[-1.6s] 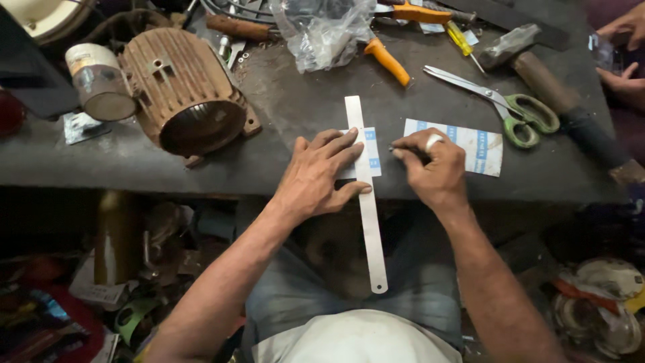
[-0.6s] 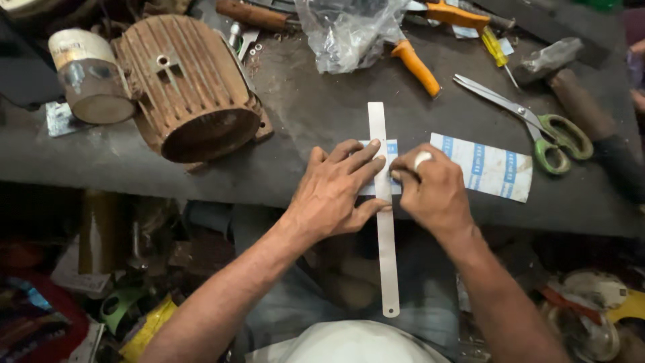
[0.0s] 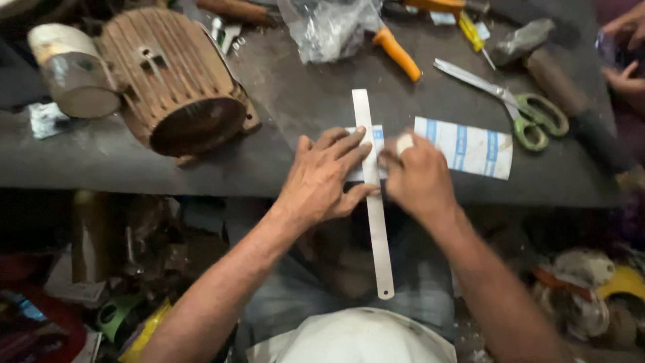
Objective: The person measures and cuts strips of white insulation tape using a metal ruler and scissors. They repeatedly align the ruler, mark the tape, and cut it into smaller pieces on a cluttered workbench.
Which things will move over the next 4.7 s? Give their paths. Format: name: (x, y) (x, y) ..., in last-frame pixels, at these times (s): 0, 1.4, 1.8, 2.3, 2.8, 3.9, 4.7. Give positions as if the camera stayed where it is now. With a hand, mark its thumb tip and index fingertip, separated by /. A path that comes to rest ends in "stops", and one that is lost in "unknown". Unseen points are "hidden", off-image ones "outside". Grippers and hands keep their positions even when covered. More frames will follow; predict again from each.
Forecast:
steel ruler: (373, 194) (459, 125) stops
green-handled scissors: (509, 100) (523, 103) (568, 206) (455, 252) (423, 245) (422, 236) (420, 233)
small white and blue insulation paper piece: (371, 153) (371, 153) (371, 153) (385, 155) (438, 162) (451, 158) (449, 161)
left hand: (372, 190)/(366, 142) (382, 183)/(335, 157) (384, 177)/(330, 113) (375, 158)/(354, 117) (419, 168)/(413, 159) (426, 166)/(420, 153) (426, 169)/(420, 158)
right hand: (384, 152)/(382, 146) (544, 142)/(563, 112) (557, 241)/(577, 233) (445, 290)/(436, 262) (413, 285)/(410, 270) (405, 261)/(404, 256) (407, 258)/(408, 260)

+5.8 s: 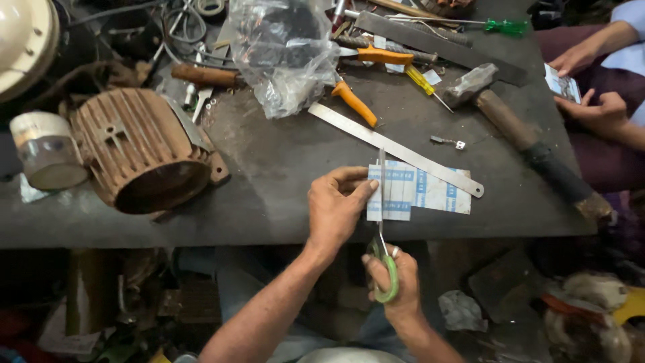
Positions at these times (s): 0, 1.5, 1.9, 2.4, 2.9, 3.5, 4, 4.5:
green-handled scissors: (381, 232) (409, 279) (405, 256) (402, 253) (406, 257) (405, 253) (392, 235) (389, 232)
small white and blue insulation paper piece: (391, 193) (393, 177) (404, 183) (407, 184) (409, 186) (409, 187) (394, 188) (394, 192)
left hand: (374, 182)/(368, 171) (385, 183)/(362, 167) (392, 199)/(388, 183) (391, 197)/(390, 182) (394, 200)/(395, 185) (397, 202)/(395, 178) (380, 199)/(379, 177) (374, 190)/(372, 171)
right hand: (366, 258)/(367, 263) (393, 313)/(398, 307) (389, 288)/(392, 282) (384, 284)/(388, 279) (393, 283)/(391, 278) (389, 282)/(394, 284) (381, 262)/(380, 264) (375, 261)/(378, 265)

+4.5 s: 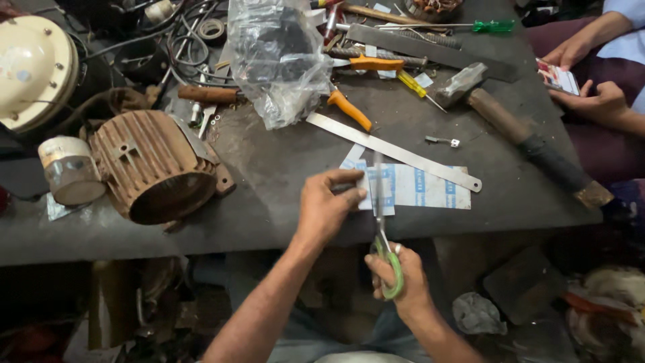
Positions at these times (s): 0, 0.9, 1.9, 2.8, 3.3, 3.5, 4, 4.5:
green-handled scissors: (381, 230) (405, 264) (416, 261) (419, 264) (412, 255) (410, 235) (407, 150) (460, 156)
small white and blue insulation paper piece: (382, 190) (381, 190) (408, 196) (411, 199) (407, 198) (404, 194) (392, 96) (354, 108)
narrow insulation paper strip: (363, 187) (355, 147) stops
left hand: (363, 189)/(361, 171) (382, 183)/(383, 158) (405, 206)/(399, 186) (407, 210)/(404, 190) (404, 207)/(401, 186) (401, 201)/(397, 180) (393, 102)/(389, 78) (353, 123)/(343, 105)
right hand: (368, 258)/(372, 262) (397, 296)/(401, 299) (401, 294)/(403, 287) (406, 291)/(406, 283) (397, 282)/(405, 288) (394, 263)/(396, 262) (400, 172)/(405, 181) (456, 193)/(483, 167)

